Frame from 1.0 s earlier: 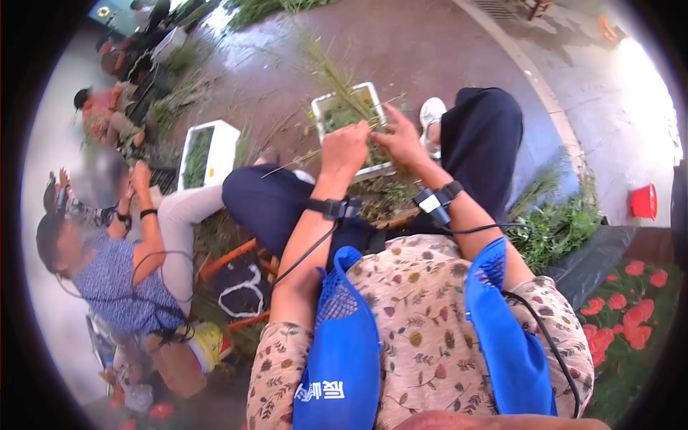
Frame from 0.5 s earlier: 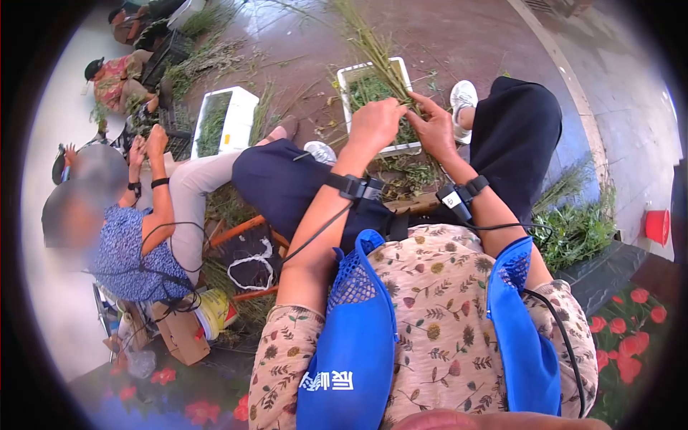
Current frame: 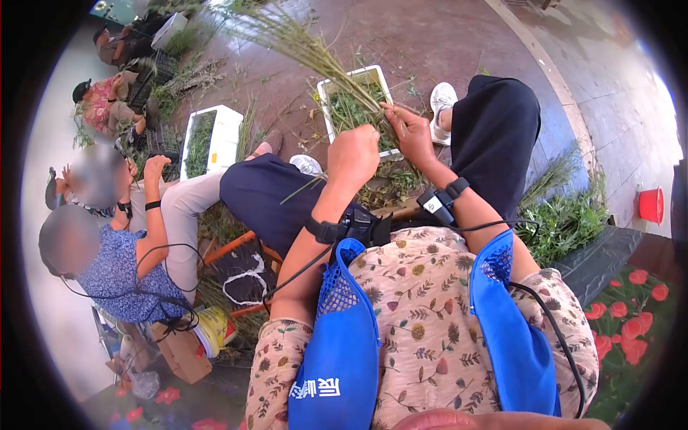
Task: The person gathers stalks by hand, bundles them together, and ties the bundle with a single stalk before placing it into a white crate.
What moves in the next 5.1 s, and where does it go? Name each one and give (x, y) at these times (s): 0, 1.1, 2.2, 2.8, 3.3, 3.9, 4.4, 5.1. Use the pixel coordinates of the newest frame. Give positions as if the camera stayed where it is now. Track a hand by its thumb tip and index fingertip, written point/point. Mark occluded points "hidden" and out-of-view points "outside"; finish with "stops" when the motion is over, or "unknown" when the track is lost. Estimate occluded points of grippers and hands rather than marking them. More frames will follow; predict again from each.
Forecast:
bundle of green stalks: (342, 77) (375, 31) (375, 110) (366, 114) (362, 116) (358, 107) stops
single tying stalk: (304, 188) (304, 184) (382, 126) (377, 134) hidden hidden hidden hidden
left hand: (376, 133)/(372, 137) (379, 103)/(376, 67) (376, 129)/(374, 131) (379, 140)/(373, 137) (377, 133)/(376, 131) (382, 137)/(380, 133) (377, 133)/(372, 130) (377, 133)/(379, 126)
right hand: (388, 111)/(384, 102) (417, 68)/(395, 83) (387, 129)/(387, 123) (381, 126)/(384, 122) (380, 120)/(381, 129) (383, 129)/(384, 126) (377, 136)/(378, 139) (379, 124)/(377, 131)

